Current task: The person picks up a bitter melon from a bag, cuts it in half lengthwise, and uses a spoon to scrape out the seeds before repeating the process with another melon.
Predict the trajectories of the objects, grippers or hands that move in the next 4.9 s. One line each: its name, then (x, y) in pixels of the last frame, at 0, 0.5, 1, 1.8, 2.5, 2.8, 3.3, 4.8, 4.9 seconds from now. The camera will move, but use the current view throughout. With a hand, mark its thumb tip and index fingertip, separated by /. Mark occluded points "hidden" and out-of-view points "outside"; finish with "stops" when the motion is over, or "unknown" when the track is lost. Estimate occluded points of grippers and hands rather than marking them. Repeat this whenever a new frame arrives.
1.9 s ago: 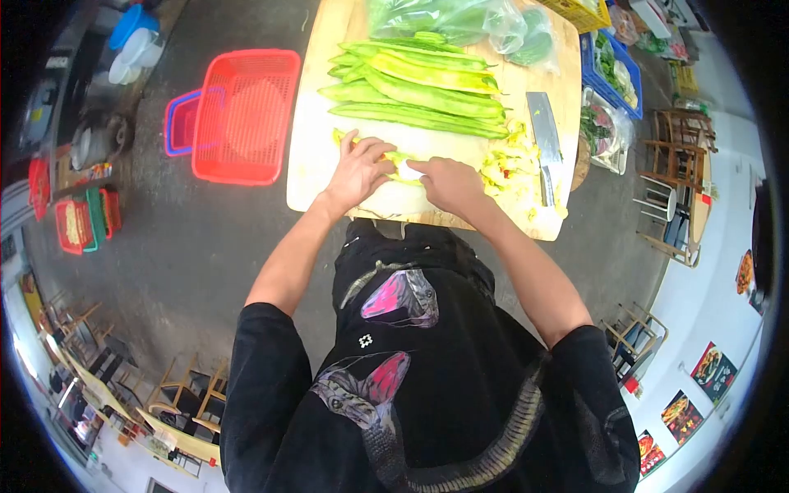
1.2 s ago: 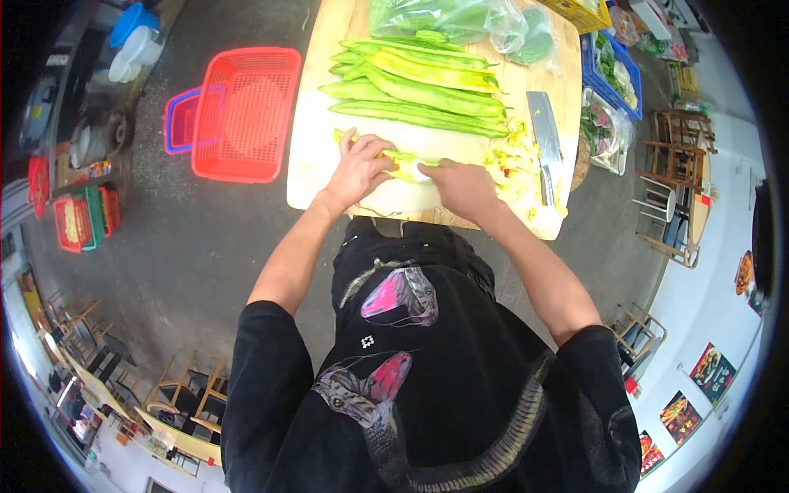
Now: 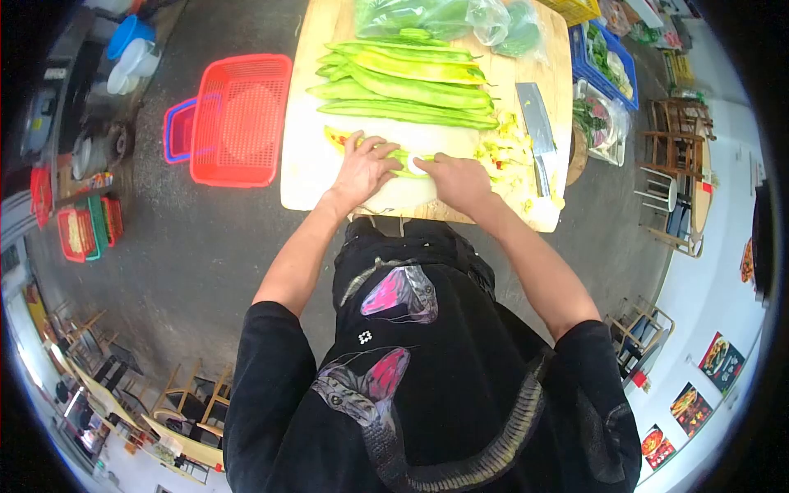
white spoon: (417, 165) (428, 166) (511, 147) (484, 160) (491, 175) (462, 158) (382, 158) (433, 158) (422, 157)
left hand: (391, 178)/(395, 169) (390, 176)/(399, 167) (398, 174)/(401, 163) (404, 161)/(404, 150) (372, 152)/(377, 161) (376, 188)/(366, 178) (372, 173)/(371, 164) (383, 176)/(383, 166) (387, 172)/(387, 161)
right hand: (441, 182)/(418, 165) (453, 180)/(430, 163) (525, 164)/(518, 141) (487, 172)/(489, 151) (493, 189)/(496, 169) (472, 169)/(463, 149) (400, 168)/(383, 160) (444, 175)/(439, 155) (437, 176)/(427, 155)

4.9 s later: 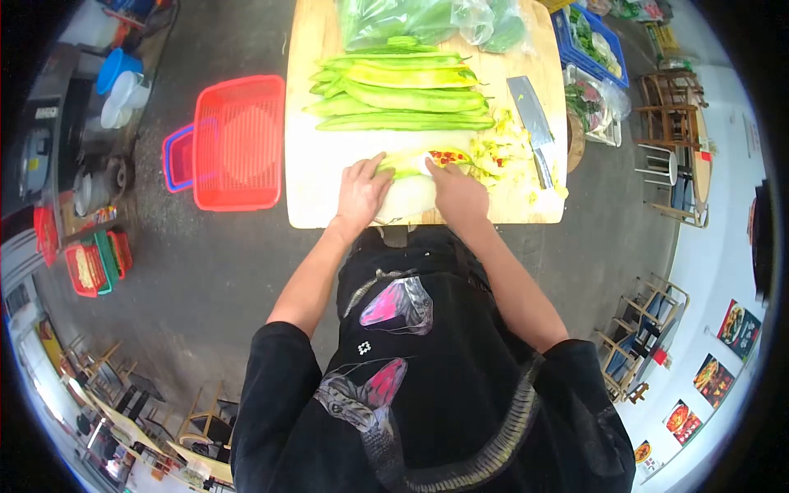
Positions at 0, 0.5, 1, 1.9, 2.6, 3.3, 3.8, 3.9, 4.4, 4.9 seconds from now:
white spoon: (424, 164) (452, 157) (447, 155) (450, 150) (519, 152) (457, 159) (462, 157) (461, 157) (533, 140) (395, 170)
left hand: (391, 182)/(390, 171) (394, 183)/(394, 172) (396, 181)/(396, 171) (401, 177)/(406, 164) (398, 178)/(401, 165) (421, 177)/(429, 162) (421, 178)/(429, 160) (422, 178)/(430, 162) (385, 189)/(371, 163) (373, 192)/(370, 179)
right hand: (440, 181)/(428, 162) (472, 174)/(454, 155) (467, 172)/(449, 150) (467, 167)/(450, 147) (520, 163)/(522, 153) (477, 173)/(458, 155) (487, 173)/(470, 152) (484, 175)/(468, 155) (528, 167)/(528, 145) (418, 179)/(400, 167)

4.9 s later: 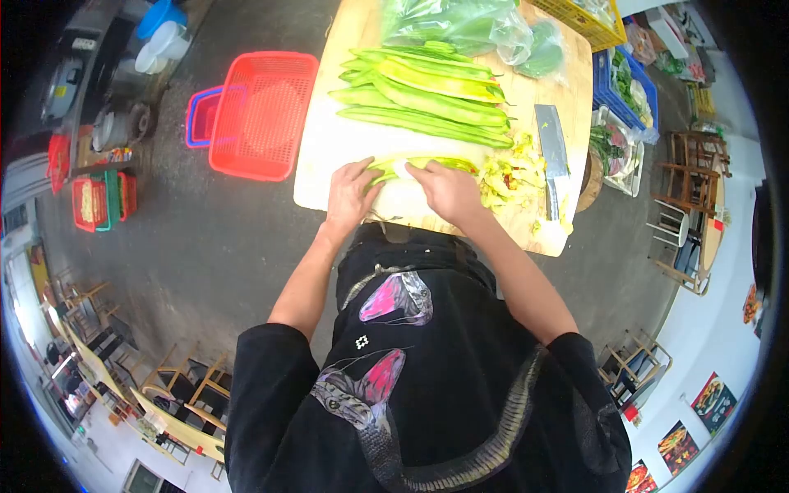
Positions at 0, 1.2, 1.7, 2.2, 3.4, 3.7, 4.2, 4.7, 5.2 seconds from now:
white spoon: (404, 169) (427, 164) (445, 163) (397, 171) (461, 172) (512, 186) (519, 166) (494, 187) (488, 184)
bitter melon half: (407, 165) (407, 165) (409, 164) (409, 164) (417, 168) (421, 167) (419, 171) (454, 198) (401, 168)
left hand: (379, 186)/(379, 172) (377, 182)/(389, 167) (377, 181)/(389, 165) (386, 185)/(380, 176) (388, 187)/(382, 180) (401, 182)/(394, 168) (417, 178)/(418, 164) (426, 196)/(442, 189) (392, 158)/(387, 154)
right hand: (425, 182)/(410, 167) (450, 179)/(427, 162) (463, 179)/(450, 161) (415, 181)/(406, 169) (471, 183)/(464, 168) (518, 200)/(518, 181) (519, 187)/(528, 166) (504, 203)/(508, 180) (494, 201)/(496, 178)

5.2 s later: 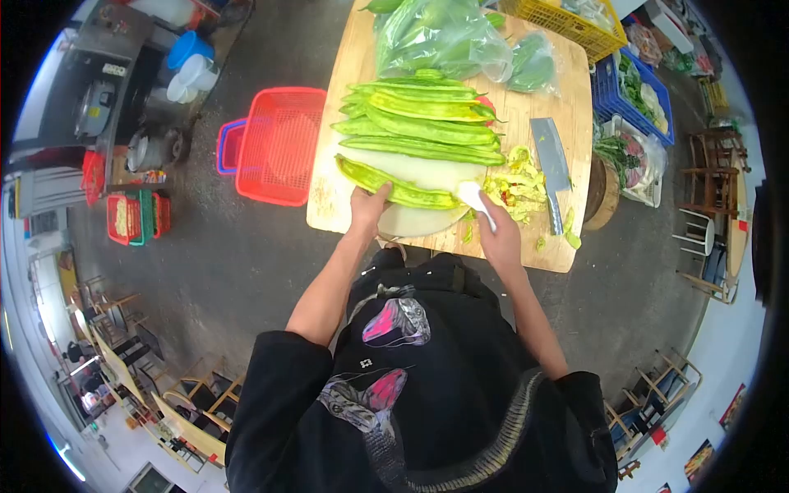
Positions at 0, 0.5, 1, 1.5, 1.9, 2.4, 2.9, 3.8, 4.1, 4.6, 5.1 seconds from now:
white spoon: (475, 200) (402, 194) (512, 231) (498, 321) (517, 287) (541, 233) (538, 148) (520, 121) stops
bitter melon half: (397, 190) (384, 188) (385, 186) (412, 165) (427, 162) (433, 160) (423, 161) (428, 141) (430, 134) (426, 142) (426, 142)
left hand: (387, 181)/(384, 178) (381, 184)/(379, 181) (364, 176)/(374, 173) (422, 178)/(428, 150) (407, 176)/(423, 143) (418, 172)/(438, 138) (416, 162)/(395, 167) unknown
right hand: (481, 215)/(482, 193) (420, 205)/(407, 195) (513, 247)/(520, 232) (494, 332)/(505, 322) (514, 300)/(522, 291) (537, 247)/(547, 236) (542, 161)/(546, 146) (525, 136)/(527, 121) (524, 132)/(528, 119) (530, 95)/(535, 85) (486, 17)/(492, 15)

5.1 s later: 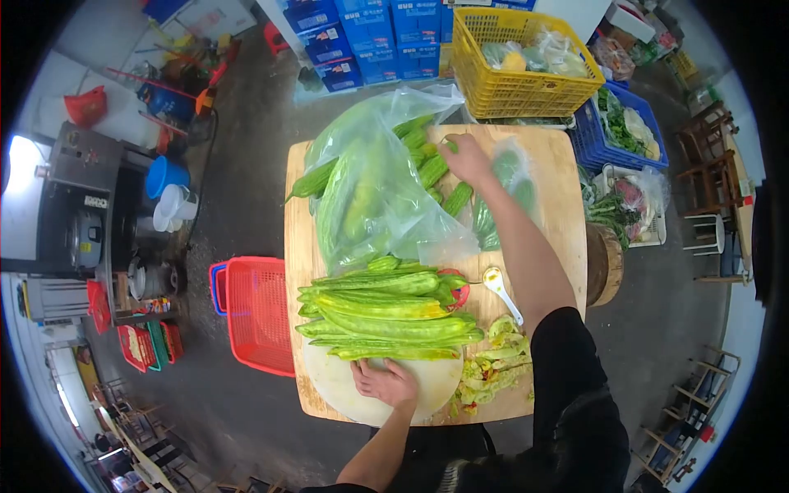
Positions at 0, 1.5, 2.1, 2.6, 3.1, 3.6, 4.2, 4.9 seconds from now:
bitter melon with yellow split tip: (429, 173) (441, 204) (486, 380) (378, 433) (363, 445) (381, 459) (382, 452) (381, 469)
left hand: (387, 359)/(360, 359) (388, 359)/(359, 359) (391, 370)/(366, 358) (362, 461)/(368, 436) (332, 449)/(353, 427) (359, 471)/(366, 438) (379, 473)/(366, 445) (406, 482)/(373, 467)
right hand: (441, 148)/(448, 137) (467, 215)/(481, 191) (518, 438)/(517, 427) (416, 469)/(426, 451) (400, 484)/(410, 459) (433, 484)/(438, 473) (532, 400)/(539, 382) (531, 393)/(538, 377)

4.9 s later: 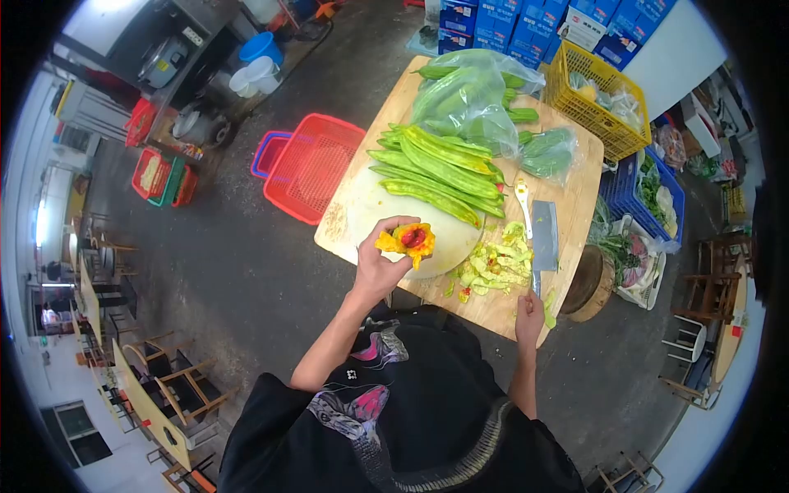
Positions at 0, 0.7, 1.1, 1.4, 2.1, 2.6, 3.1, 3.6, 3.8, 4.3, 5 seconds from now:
bitter melon with yellow split tip: (407, 242) (399, 243) (397, 237) (399, 234) (399, 231) (400, 230) (398, 227) (397, 224) (398, 225) (398, 225) (392, 215)
steel cleaver: (544, 240) (544, 240) (549, 240) (545, 238) (436, 250) (431, 247) (431, 243) (421, 242) (418, 242) (417, 241) (372, 202)
left hand: (428, 256)/(410, 222) (383, 220)/(388, 222) (385, 224)/(380, 229) (387, 224)/(373, 228) (384, 227)/(378, 231) (384, 226)/(379, 228) (378, 218)/(372, 222) (379, 214)/(378, 218) (378, 213)/(378, 218) (369, 204)/(362, 206) (374, 209)/(372, 210)
right hand: (521, 297)/(529, 289) (532, 280)/(545, 272) (540, 275)/(556, 268) (533, 281)/(536, 278) (455, 267)/(455, 262) (458, 266)/(457, 260) (457, 265)/(456, 259) (447, 263)/(450, 258) (444, 264)/(448, 259) (443, 265)/(446, 262) (397, 228)/(406, 224)

